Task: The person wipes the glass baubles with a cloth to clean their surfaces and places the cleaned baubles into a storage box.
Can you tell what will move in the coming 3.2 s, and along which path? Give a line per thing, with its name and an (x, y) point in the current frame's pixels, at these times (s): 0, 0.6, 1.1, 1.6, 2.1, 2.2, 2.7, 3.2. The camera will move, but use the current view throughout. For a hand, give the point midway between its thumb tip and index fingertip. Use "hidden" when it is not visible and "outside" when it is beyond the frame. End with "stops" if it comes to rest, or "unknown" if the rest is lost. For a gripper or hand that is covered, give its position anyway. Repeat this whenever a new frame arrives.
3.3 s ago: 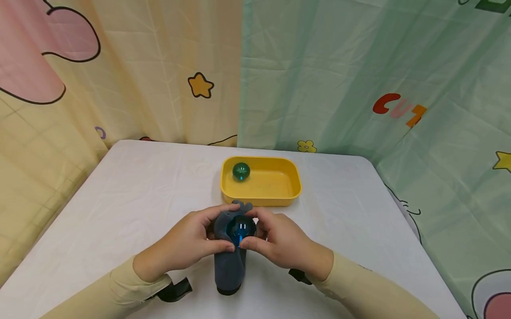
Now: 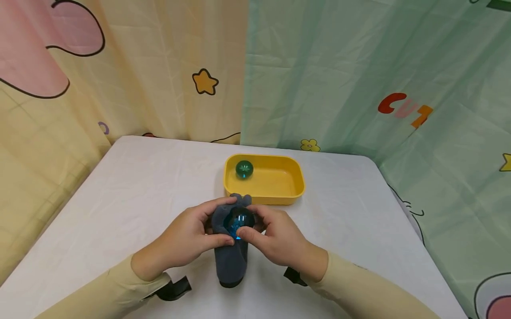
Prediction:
blue glass ball: (240, 222) (236, 218) (256, 187) (265, 169) (264, 169) (265, 170) (266, 177) (266, 181)
dark gray cloth: (230, 251) (224, 246) (200, 225) (171, 203) (208, 223) stops
left hand: (233, 220) (227, 216) (198, 204) (181, 195) (218, 229) (220, 235) (219, 238) (217, 233)
right hand: (236, 223) (234, 218) (252, 189) (261, 169) (259, 170) (261, 170) (261, 177) (262, 182)

